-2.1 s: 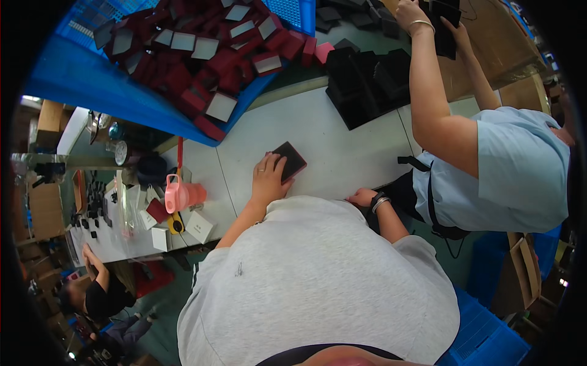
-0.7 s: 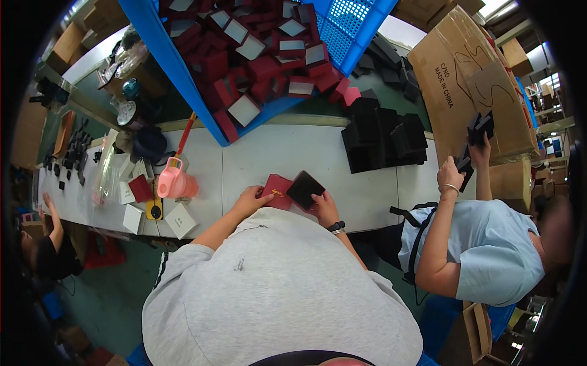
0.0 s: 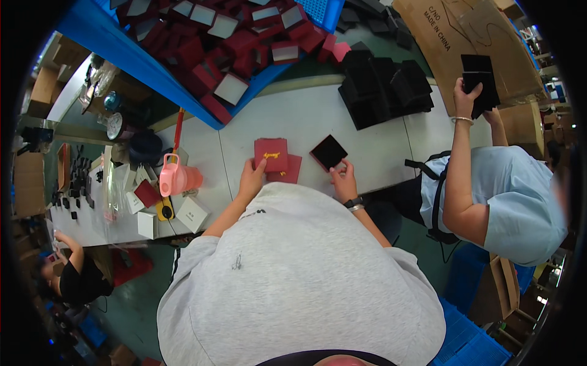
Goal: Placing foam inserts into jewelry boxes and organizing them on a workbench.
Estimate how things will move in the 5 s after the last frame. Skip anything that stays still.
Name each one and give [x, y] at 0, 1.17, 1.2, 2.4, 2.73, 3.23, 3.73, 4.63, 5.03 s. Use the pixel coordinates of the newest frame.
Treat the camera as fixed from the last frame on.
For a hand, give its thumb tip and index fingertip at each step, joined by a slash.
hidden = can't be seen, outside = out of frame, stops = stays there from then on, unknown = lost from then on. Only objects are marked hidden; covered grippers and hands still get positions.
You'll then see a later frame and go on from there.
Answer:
red lid with gold lettering: [271, 155] [287, 173] stops
red jewelry box base: [230, 89] [229, 92] [232, 93] [281, 164] [277, 173] [294, 178] [286, 174] [288, 120] [288, 120]
stack of black foam inserts: hidden hidden hidden [310, 162] [301, 180] [336, 163] [363, 168] [368, 168] [330, 170]
left hand: [264, 159]/[258, 157] [230, 106]/[230, 103] [233, 108]/[233, 104] [286, 185]/[283, 180] [286, 193]/[277, 162] [284, 195]/[282, 153] [290, 181]/[275, 152] [242, 114]/[234, 100] [225, 110]/[224, 105]
right hand: [329, 168]/[340, 160] [376, 128]/[377, 127] [379, 125]/[383, 123] [313, 181]/[321, 141] [301, 202]/[302, 166] [324, 188]/[339, 146] [354, 193]/[374, 150] [356, 182]/[376, 152] [324, 190]/[338, 152]

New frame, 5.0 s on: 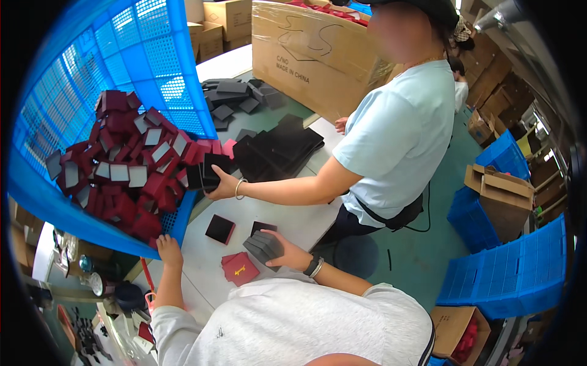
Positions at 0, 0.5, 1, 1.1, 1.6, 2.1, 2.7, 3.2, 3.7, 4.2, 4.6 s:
red jewelry box base: [157, 242] [204, 247] [200, 280] [200, 281] [221, 270] [221, 269] [221, 266] [234, 261] [239, 258] [246, 248] [246, 248]
stack of black foam inserts: [263, 248] [239, 236] [233, 259] [234, 262] [253, 232] [256, 240] [253, 244] [254, 229] [282, 211] [272, 227] [271, 223]
left hand: [173, 244]/[170, 241] [206, 249]/[203, 245] [205, 259]/[205, 245] [207, 258]/[206, 244] [226, 261]/[218, 247] [231, 260]/[218, 248] [228, 258]/[216, 248] [242, 260]/[222, 250] [232, 255]/[227, 250] [164, 225]/[154, 210] [153, 229]/[151, 221]
right hand: [268, 265]/[261, 231] [248, 256]/[238, 221] [249, 270]/[223, 254] [249, 272]/[222, 260] [253, 260]/[244, 221] [257, 262]/[249, 223] [256, 263]/[247, 225] [251, 250]/[251, 211] [279, 221]/[281, 195] [271, 239]/[268, 214] [269, 238]/[266, 211]

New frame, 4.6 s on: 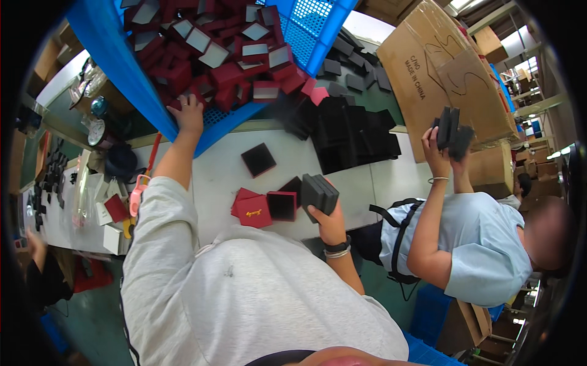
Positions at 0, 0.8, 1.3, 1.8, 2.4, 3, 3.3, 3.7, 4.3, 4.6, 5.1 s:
red jewelry box base: [186, 102] [241, 233] [239, 235] [244, 243] [254, 248] [230, 193] [224, 192] stops
red jewelry box base: hidden hidden hidden hidden hidden hidden [194, 110] [220, 115] [251, 212] [242, 220] [249, 228]
stack of black foam inserts: [319, 196] [261, 219] [264, 230] [271, 218] [296, 200] [289, 215] [283, 219] [294, 197] [272, 199] [261, 219] [265, 226]
left hand: [194, 112]/[198, 104] [238, 227]/[233, 204] [245, 234]/[261, 206] [244, 247]/[261, 208] [244, 261]/[266, 204] [222, 182]/[219, 165] [210, 120]/[203, 107] [215, 136]/[216, 129] [257, 229]/[256, 223] [263, 244]/[246, 194] [266, 253]/[252, 199]
right hand: [308, 208]/[323, 181] [260, 242]/[257, 200] [261, 258]/[260, 213] [264, 245]/[270, 200] [279, 225]/[295, 183] [283, 237]/[288, 196] [280, 243]/[277, 202] [292, 216]/[294, 180] [265, 216]/[274, 182] [257, 242]/[262, 202] [259, 243]/[261, 208]

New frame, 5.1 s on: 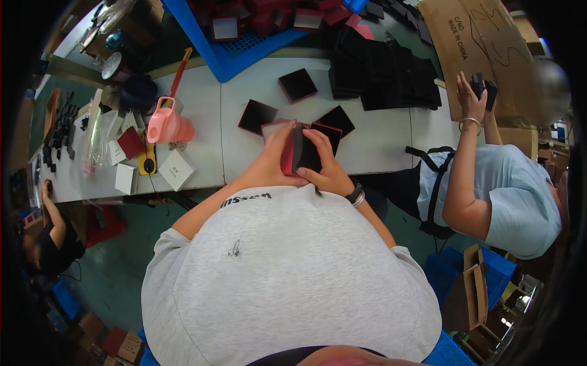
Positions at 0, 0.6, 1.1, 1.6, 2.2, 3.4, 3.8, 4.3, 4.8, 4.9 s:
red jewelry box base: [290, 151] [291, 157] [297, 157] [297, 154] [288, 144] [350, 127] [357, 143] stops
red jewelry box base: [273, 131] [273, 131] [273, 131] [273, 131] [273, 131] [273, 131] [277, 132] [297, 118] [295, 123] [298, 125]
stack of black foam inserts: [306, 152] [311, 160] [305, 185] [308, 184] [310, 186] [355, 161] [331, 150] [299, 133] [291, 133] [292, 135]
left hand: [304, 184]/[293, 121] [303, 189]/[296, 127] [303, 187]/[291, 123] [300, 186]/[295, 124] [291, 178]/[270, 117] [250, 111]/[237, 105] [262, 131]/[257, 128] [285, 124]/[275, 103] [297, 144]/[274, 101] [298, 152]/[276, 103]
right hand: [298, 171]/[303, 131] [308, 181]/[321, 150] [302, 175]/[297, 150] [301, 176]/[298, 149] [305, 170]/[305, 154] [356, 138]/[355, 139] [337, 130]/[339, 122] [308, 120]/[318, 109] [310, 135]/[312, 114] [308, 138]/[308, 120]

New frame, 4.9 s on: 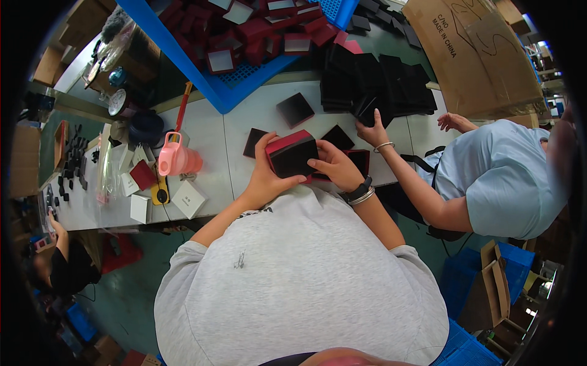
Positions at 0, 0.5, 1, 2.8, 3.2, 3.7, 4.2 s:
red jewelry box base: [292, 154] [293, 154] [294, 157] [368, 138] stops
red jewelry box base: [220, 61] [220, 61] [220, 61] [220, 61] [215, 68] [254, 89] [294, 149]
stack of black foam inserts: [294, 158] [291, 160] [292, 161] [358, 139] hidden hidden hidden
stack of black foam inserts: hidden [336, 92] [336, 92] [336, 92] [336, 92] [334, 90] [323, 132]
left hand: [300, 175]/[274, 132] [293, 177]/[271, 125] [289, 173]/[272, 131] [249, 90]/[241, 84] [233, 78]/[222, 74] [255, 117]/[253, 112] [286, 173]/[275, 142]
right hand: [308, 161]/[307, 143] [307, 168]/[304, 147] [303, 172]/[305, 151] [361, 164]/[360, 159] [349, 131]/[354, 123] [324, 104]/[343, 77] [315, 141]/[330, 114]

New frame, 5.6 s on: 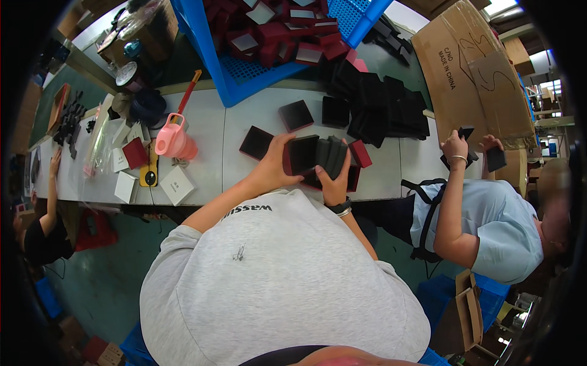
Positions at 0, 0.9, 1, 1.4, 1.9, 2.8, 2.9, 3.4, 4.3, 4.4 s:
red jewelry box base: [299, 156] [305, 163] [304, 168] [290, 173] [296, 177] [304, 181] [304, 181] [304, 181] hidden hidden
red jewelry box base: hidden hidden hidden hidden hidden [265, 58] [272, 61] [288, 104] [299, 150] [296, 150]
stack of black foam inserts: [331, 157] [379, 156] [376, 157] [327, 168] [357, 164] [352, 158] [355, 154] [319, 119] [317, 147] [314, 149]
left hand: [300, 178]/[295, 137] [298, 183]/[292, 153] [292, 174]/[288, 154] [287, 163]/[289, 151] [287, 167]/[288, 157] [270, 63]/[261, 61] [275, 72]/[267, 70] [284, 134]/[289, 114] [301, 177]/[307, 128] [302, 179]/[305, 127]
right hand: [314, 170]/[340, 139] [374, 172]/[393, 135] [371, 173]/[389, 136] [326, 184]/[337, 144] [352, 171]/[357, 152] [350, 162]/[353, 148] [351, 158]/[357, 142] [301, 134]/[331, 102] [298, 159]/[333, 126] [295, 163]/[329, 128]

